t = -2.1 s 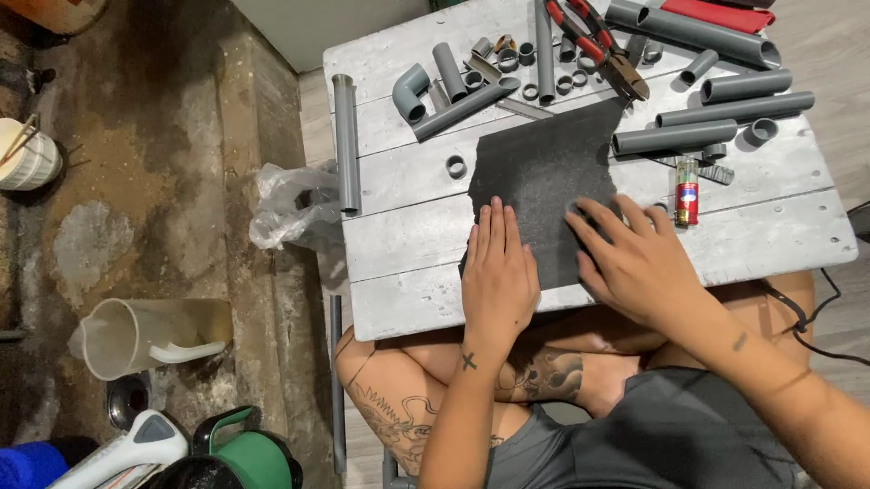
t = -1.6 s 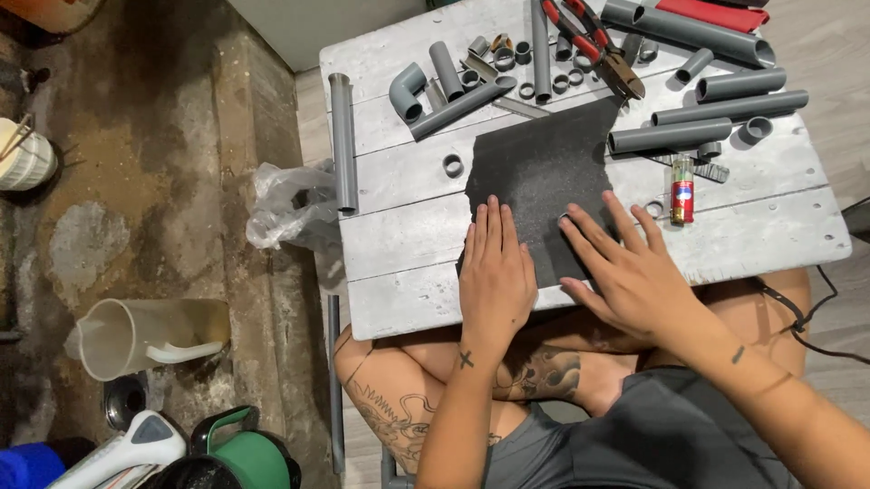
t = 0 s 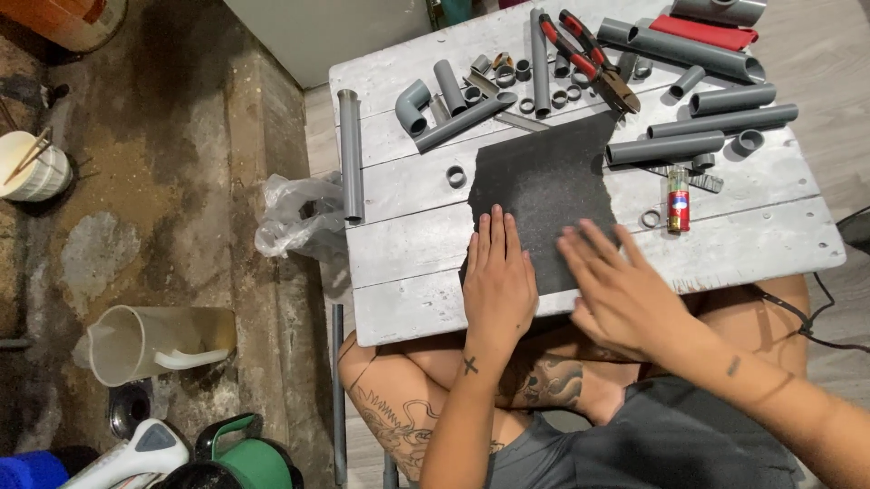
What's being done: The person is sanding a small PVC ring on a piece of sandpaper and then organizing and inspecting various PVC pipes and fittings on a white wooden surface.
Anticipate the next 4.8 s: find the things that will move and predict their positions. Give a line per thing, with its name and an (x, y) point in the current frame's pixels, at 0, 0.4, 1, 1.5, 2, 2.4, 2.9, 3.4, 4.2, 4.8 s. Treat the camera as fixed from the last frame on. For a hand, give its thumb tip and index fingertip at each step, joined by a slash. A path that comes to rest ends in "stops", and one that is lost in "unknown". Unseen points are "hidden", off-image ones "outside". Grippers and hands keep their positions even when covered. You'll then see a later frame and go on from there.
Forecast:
right hand: (581, 299)/(564, 236) (594, 260)/(590, 199) (584, 277)/(581, 217) (597, 279)/(593, 216) (609, 285)/(598, 219) (588, 284)/(576, 220) (603, 310)/(602, 243) (579, 318)/(576, 255) (582, 322)/(574, 262) (549, 296)/(538, 243)

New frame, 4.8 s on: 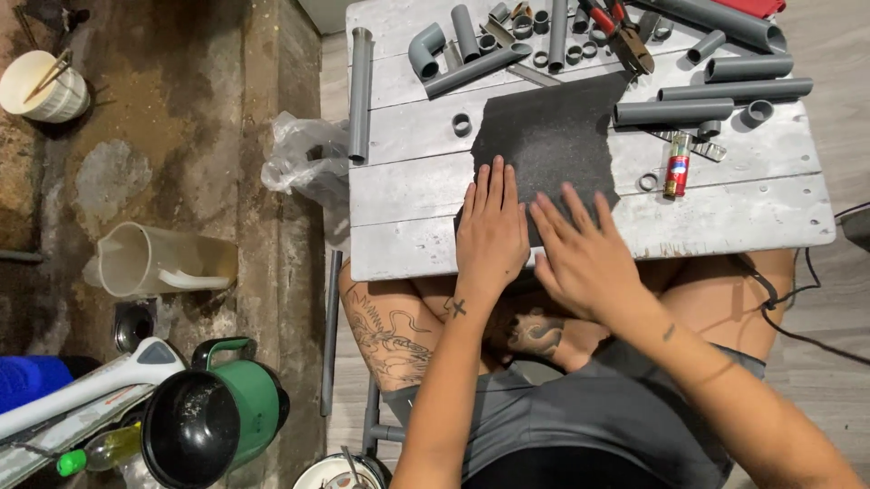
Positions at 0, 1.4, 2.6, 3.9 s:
right hand: (540, 255)/(535, 202) (534, 256)/(534, 205) (587, 212)/(572, 179) (569, 213)/(559, 201)

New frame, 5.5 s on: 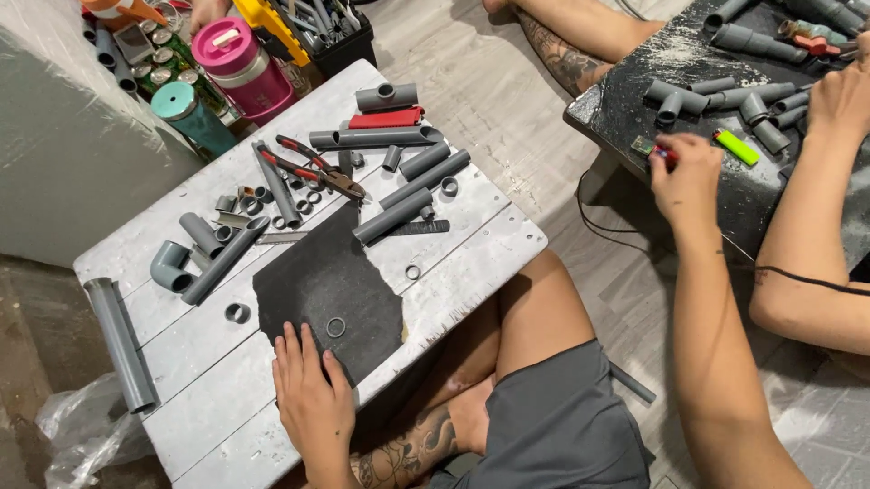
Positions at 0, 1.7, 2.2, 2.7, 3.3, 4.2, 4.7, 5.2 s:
thin gray PVC ring: (336, 326) (336, 326) (336, 326) (318, 335) (297, 304) (289, 294) stops
red lighter: (662, 155) (641, 170) hidden hidden (471, 219) (495, 232) (495, 235) (501, 232)
wide gray PVC ring: (449, 186) (449, 186) (449, 186) (449, 186) (449, 186) (449, 186) (447, 196) (440, 215)
small gray PVC ring: (427, 212) (427, 212) (427, 212) (427, 212) (427, 212) (470, 221) stops
right hand: (662, 155)/(665, 139) (759, 0)/outside unknown

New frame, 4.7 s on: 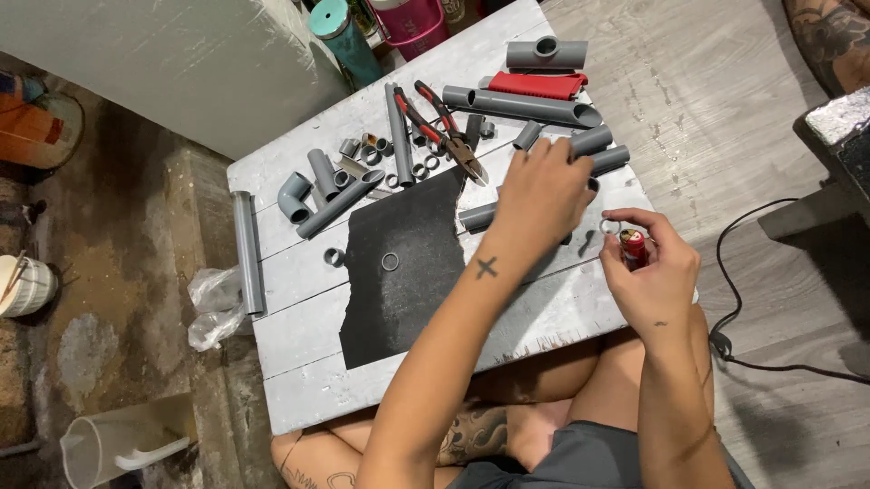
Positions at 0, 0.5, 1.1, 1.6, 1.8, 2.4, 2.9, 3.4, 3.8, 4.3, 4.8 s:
red lighter: (632, 246) (643, 246) (629, 238) (663, 173) (653, 167) (614, 92) (605, 77) (620, 72) (618, 68) (608, 76) (607, 78)
wide gray PVC ring: (591, 186) (575, 218) (511, 308) stops
small gray PVC ring: (610, 225) (614, 228) (592, 233) stops
slim gray PVC pipe with slanted end: (606, 160) (606, 160) (606, 160) (574, 168) (567, 174) (541, 182) stops
left hand: (582, 190)/(580, 170) (567, 232)/(571, 211) (501, 315)/(499, 293) (396, 342)/(410, 328) (401, 346)/(408, 323) (390, 333)/(401, 326) (391, 335)/(396, 320) (393, 328)/(390, 313) (407, 330)/(394, 320) (390, 333)/(393, 318) (376, 327)/(387, 319)
right hand: (614, 240)/(615, 218) (619, 240)/(610, 220) (591, 240)/(597, 217) (638, 184)/(631, 147) (631, 179)/(627, 151) (595, 107)/(599, 84) (607, 105)/(604, 81) (593, 88)/(605, 70) (578, 85)/(600, 71) (580, 77)/(580, 66) (576, 83)/(579, 71)

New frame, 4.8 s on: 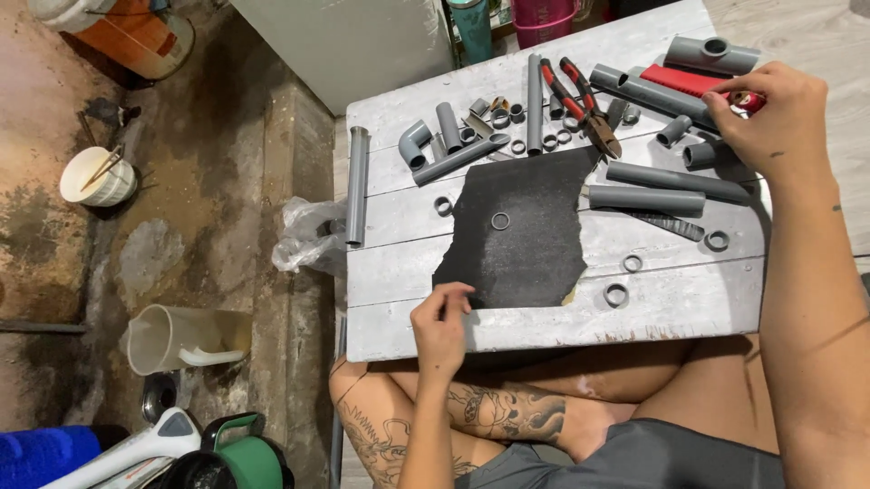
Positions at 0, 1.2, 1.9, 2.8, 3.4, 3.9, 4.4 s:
red lighter: (746, 101) (704, 156) (743, 146) (732, 147) (602, 247) (589, 258) (587, 263)
long gray PVC pipe with flared end: (357, 186) (491, 244) (529, 294) (446, 274) (437, 271) stops
short gray PVC pipe: (710, 155) hidden (706, 166) (684, 179) (560, 260) (549, 269) (547, 268)
left hand: (458, 294)/(470, 288) (444, 284)/(455, 253) (567, 301)/(559, 289) (511, 284)/(498, 265) (484, 280)/(482, 261) (494, 280)/(484, 263) (493, 280)/(481, 264)
right hand: (714, 98)/(721, 87) (667, 172)/(672, 152) (702, 188)/(710, 151) (683, 178)/(706, 161) (575, 274)/(551, 249) (558, 283)/(534, 259) (558, 283)/(536, 262)

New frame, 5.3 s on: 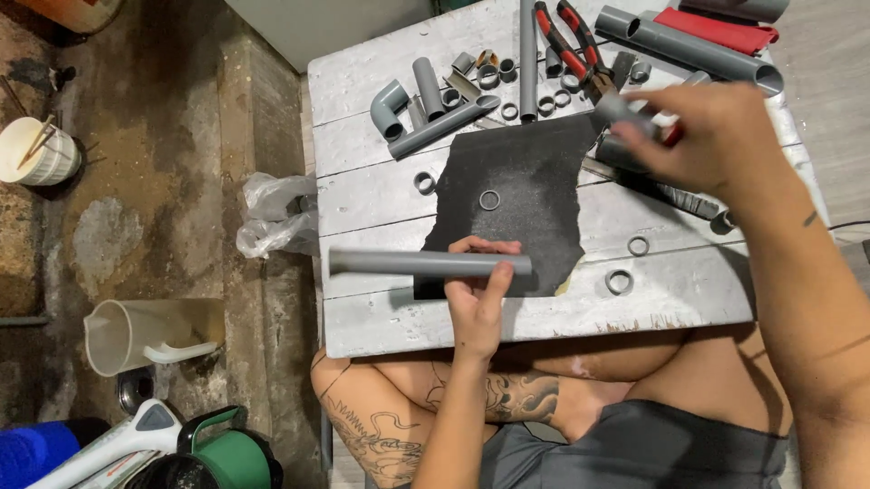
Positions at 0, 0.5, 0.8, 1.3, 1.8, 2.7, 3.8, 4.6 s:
red lighter: (672, 134) (703, 92) (702, 89) (690, 70) (667, 35) (658, 245) (605, 331) (620, 290)
long gray PVC pipe with flared end: (430, 264) (494, 258) (502, 264) (515, 256) (540, 255) (544, 254) (456, 246) (494, 222)
short gray PVC pipe: (627, 120) (665, 103) (667, 104) (691, 102) stops
long narrow gray PVC pipe: (527, 60) (527, 60) (527, 60) (528, 30) (519, 25) (507, 280) hidden hidden
left hand: (508, 267)/(487, 245) (539, 271)/(533, 257) (547, 277)/(532, 257) (555, 275)/(520, 245) (560, 273)/(554, 252) (564, 277)/(544, 246) (443, 239)/(464, 235) (533, 244)/(524, 240)
right hand: (625, 132)/(624, 100) (672, 94)/(681, 85) (654, 106)/(677, 88) (557, 94)/(538, 92) (608, 29)/outside (575, 243)/(543, 179) (542, 304)/(544, 287) (552, 272)/(571, 205)

